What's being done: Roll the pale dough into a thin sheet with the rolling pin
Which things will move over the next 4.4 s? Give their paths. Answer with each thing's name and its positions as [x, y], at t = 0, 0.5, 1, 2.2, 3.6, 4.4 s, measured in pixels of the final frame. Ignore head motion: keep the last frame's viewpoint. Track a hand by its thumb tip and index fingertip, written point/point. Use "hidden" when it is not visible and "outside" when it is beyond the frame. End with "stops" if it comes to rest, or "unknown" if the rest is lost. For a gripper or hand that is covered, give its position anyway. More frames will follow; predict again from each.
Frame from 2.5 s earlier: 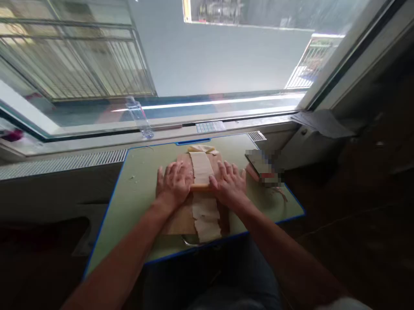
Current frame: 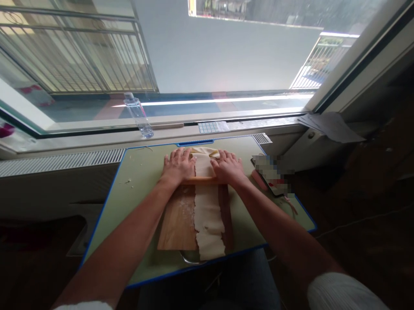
wooden rolling pin: [202, 181] [202, 182] [202, 195] [202, 177] [203, 172] [203, 188]
left hand: [194, 157]/[189, 148] [194, 162]/[190, 153] [194, 186]/[190, 171] unknown
right hand: [212, 158]/[219, 150] [212, 162]/[220, 152] [213, 182]/[221, 167] [207, 155]/[216, 149] [209, 149]/[218, 144] [213, 178]/[221, 165]

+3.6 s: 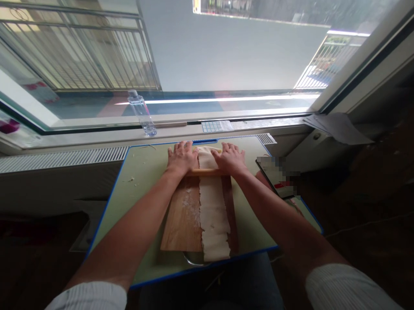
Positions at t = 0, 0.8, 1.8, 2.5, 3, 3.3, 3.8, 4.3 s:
wooden rolling pin: [206, 172] [206, 188] [206, 171] [205, 175] [206, 183] [205, 177] [205, 167] [205, 167]
left hand: [197, 149]/[192, 142] [198, 182]/[194, 168] [199, 151]/[193, 144] [198, 162]/[193, 151] [198, 177]/[192, 166] [198, 165]/[192, 155] [198, 146]/[192, 137] [201, 145]/[192, 138]
right hand: [213, 149]/[222, 143] [217, 178]/[225, 165] [208, 151]/[219, 144] [211, 160]/[221, 151] [215, 175]/[224, 163] [215, 164]/[221, 154] [213, 146]/[219, 141] [211, 146]/[219, 141]

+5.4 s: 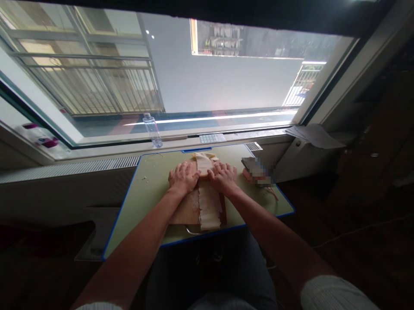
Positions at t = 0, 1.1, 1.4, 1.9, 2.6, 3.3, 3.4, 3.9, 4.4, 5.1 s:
wooden rolling pin: [203, 177] [202, 168] [202, 169] [202, 176] [201, 173] [201, 169] [201, 169] [201, 174] [201, 170] [201, 168]
left hand: [199, 170]/[191, 164] [200, 149]/[193, 145] [200, 151]/[193, 147] [198, 166]/[193, 158] [198, 162]/[192, 156] [198, 151]/[192, 147] [198, 152]/[192, 148] [198, 163]/[193, 157] [199, 156]/[192, 151] [197, 151]/[192, 147]
right hand: [209, 170]/[214, 165] [206, 151]/[214, 146] [206, 153]/[214, 148] [210, 166]/[215, 158] [206, 162]/[213, 155] [203, 151]/[212, 148] [203, 152]/[212, 148] [207, 164]/[214, 156] [204, 156]/[212, 152] [203, 152]/[212, 148]

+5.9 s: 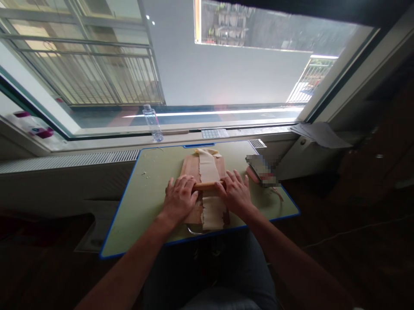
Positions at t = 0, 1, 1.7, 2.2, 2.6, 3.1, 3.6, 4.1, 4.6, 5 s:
wooden rolling pin: [203, 187] [201, 173] [201, 180] [202, 174] [202, 166] [201, 163] [201, 167] [202, 166] [202, 163] [200, 160]
left hand: [197, 191]/[197, 183] [196, 155]/[192, 151] [197, 171]/[193, 162] [199, 169]/[195, 161] [200, 153]/[194, 148] unknown
right hand: [217, 183]/[220, 181] [205, 156]/[213, 150] [210, 171]/[214, 165] [209, 166]/[214, 159] [206, 153]/[213, 147] [205, 146]/[213, 142] [207, 157]/[214, 150] [205, 156]/[213, 150] [203, 146]/[212, 142] [204, 143]/[212, 141]

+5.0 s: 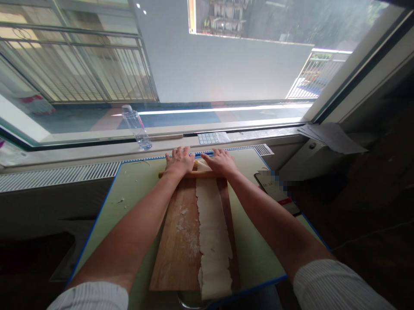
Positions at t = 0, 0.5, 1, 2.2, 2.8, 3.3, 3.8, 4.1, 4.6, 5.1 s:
wooden rolling pin: [197, 174] [197, 180] [197, 192] [197, 190] [206, 223] [209, 213] [206, 196] [206, 201] [209, 215] [211, 198]
left hand: [194, 153]/[189, 147] [194, 160]/[188, 154] [191, 186]/[187, 174] [194, 183]/[192, 172] [190, 232]/[192, 223] [200, 202]/[195, 187] [197, 171]/[192, 166] [197, 182]/[193, 179] [198, 227]/[201, 213] [201, 202]/[203, 193]
right hand: [201, 154]/[211, 149] [201, 163]/[211, 154] [204, 186]/[214, 172] [206, 183]/[212, 170] [230, 213]/[233, 216] [222, 201]/[225, 186] [215, 175]/[222, 164] [216, 186]/[224, 171] [225, 206]/[227, 198] [226, 202]/[224, 194]

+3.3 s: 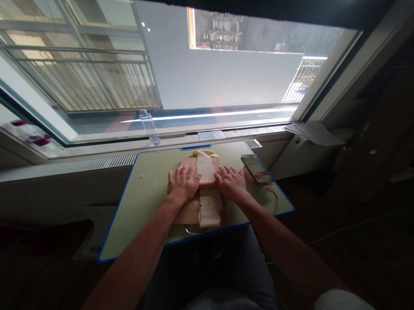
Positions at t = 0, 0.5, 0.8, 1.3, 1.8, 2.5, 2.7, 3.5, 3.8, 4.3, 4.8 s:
wooden rolling pin: [206, 185] [204, 176] [204, 178] [207, 185] [208, 174] [206, 175] [205, 169] [207, 180] [207, 174] [207, 167] [206, 175]
left hand: [200, 175]/[196, 167] [198, 156]/[194, 154] [197, 162]/[194, 162] [198, 190]/[200, 183] [201, 175]/[202, 171] [199, 167]/[198, 160] [199, 161]/[197, 155] [200, 176]/[197, 166] [201, 164]/[197, 156] [201, 150]/[194, 145] [200, 167]/[196, 160]
right hand: [216, 175]/[219, 167] [211, 159]/[217, 153] [212, 166]/[219, 157] [218, 177]/[221, 175] [219, 176]/[218, 172] [215, 165]/[218, 160] [213, 160]/[217, 154] [215, 176]/[223, 168] [213, 164]/[219, 160] [210, 151]/[219, 150] [214, 168]/[221, 161]

